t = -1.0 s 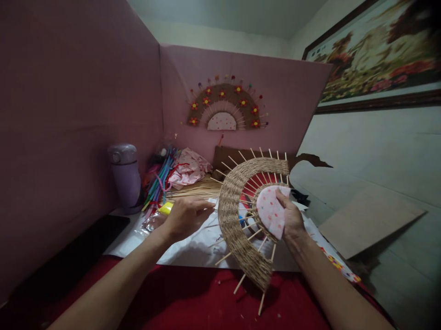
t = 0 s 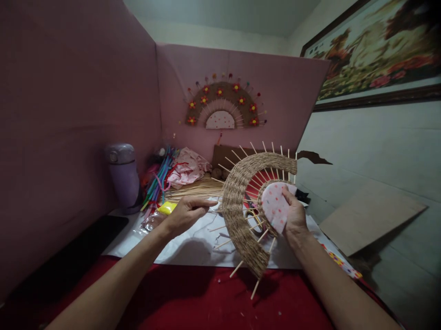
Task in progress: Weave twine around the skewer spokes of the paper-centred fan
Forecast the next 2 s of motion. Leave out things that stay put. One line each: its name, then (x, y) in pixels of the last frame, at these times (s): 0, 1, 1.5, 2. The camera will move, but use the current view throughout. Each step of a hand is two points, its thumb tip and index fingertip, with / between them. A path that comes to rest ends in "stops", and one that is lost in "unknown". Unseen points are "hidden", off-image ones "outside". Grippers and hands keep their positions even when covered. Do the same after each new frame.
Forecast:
twine-woven skewer fan with paper centre: (256, 207) hidden hidden (265, 197)
jute twine: (218, 204) (220, 209) (225, 206) (225, 210)
left hand: (207, 209)/(217, 205) (214, 215)/(222, 214) (221, 211)/(221, 221) (221, 212)/(213, 228)

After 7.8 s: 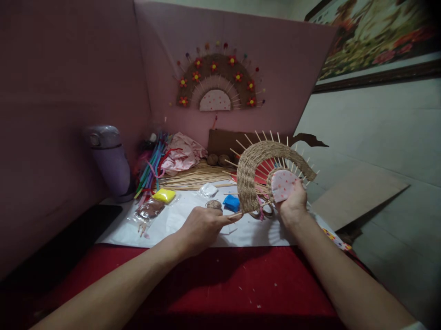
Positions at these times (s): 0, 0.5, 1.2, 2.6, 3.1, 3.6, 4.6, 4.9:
twine-woven skewer fan with paper centre: (271, 176) (261, 181) (260, 185) (250, 191) (248, 192) (247, 194) (245, 196) (244, 197)
jute twine: (239, 216) (225, 205) (221, 203) (214, 195) (212, 196) (213, 196) (209, 191) (206, 188)
left hand: (222, 219)/(240, 215) (222, 209)/(226, 206) (220, 203)/(210, 209) (211, 193)/(201, 199) (212, 195)/(204, 197) (210, 193)/(203, 196) (208, 189)/(201, 192) (203, 185)/(196, 189)
right hand: (300, 179)/(287, 173) (286, 180)/(277, 174) (285, 180)/(278, 177) (272, 178)/(268, 174) unknown

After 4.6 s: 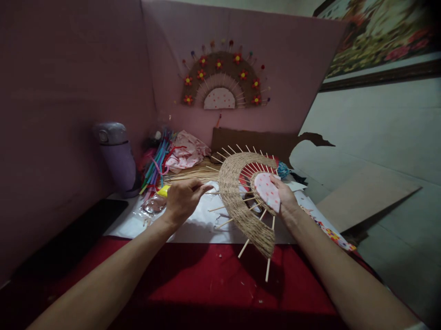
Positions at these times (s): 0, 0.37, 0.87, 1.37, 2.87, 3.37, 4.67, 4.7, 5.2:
twine-woven skewer fan with paper centre: (248, 194) (247, 194) (245, 198) (246, 200) (249, 199) (247, 202) stops
jute twine: (212, 188) (210, 184) (210, 187) (211, 191) (211, 189) (210, 190) (203, 184) stops
left hand: (212, 186)/(205, 189) (207, 182)/(200, 186) (209, 184)/(201, 188) (211, 189)/(204, 192) (207, 189)/(212, 192) (210, 190)/(209, 192) (204, 184)/(201, 188) stops

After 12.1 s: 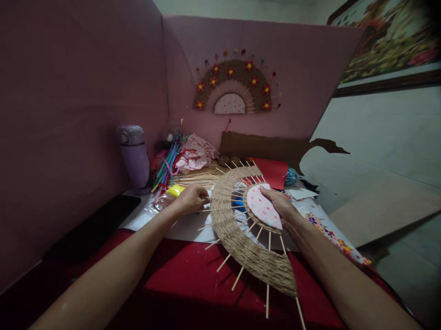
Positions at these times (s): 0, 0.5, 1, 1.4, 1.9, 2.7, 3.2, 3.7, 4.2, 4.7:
twine-woven skewer fan with paper centre: (247, 218) (246, 217) (244, 215) (244, 215) (243, 214) (239, 212) (242, 214) (240, 214) (243, 217) (242, 218)
jute twine: (209, 199) (209, 199) (208, 199) (208, 199) (207, 199) (204, 194) (197, 187) (207, 195) (212, 196) (213, 195)
left hand: (210, 200)/(207, 204) (209, 200)/(206, 204) (208, 199)/(206, 203) (207, 200)/(205, 203) (205, 199)/(204, 202) (201, 195)/(205, 197) (192, 190)/(199, 191) (209, 194)/(205, 198) (213, 194)/(212, 201) (216, 196)/(214, 202)
right hand: (259, 191)/(260, 192) (259, 192)/(260, 192) (258, 190)/(261, 192) (259, 192)/(261, 192) (257, 193)/(260, 193) (255, 195)/(254, 188) (255, 197)/(254, 194) (253, 191)/(251, 187) (224, 195)/(222, 199) (215, 193)/(215, 197)

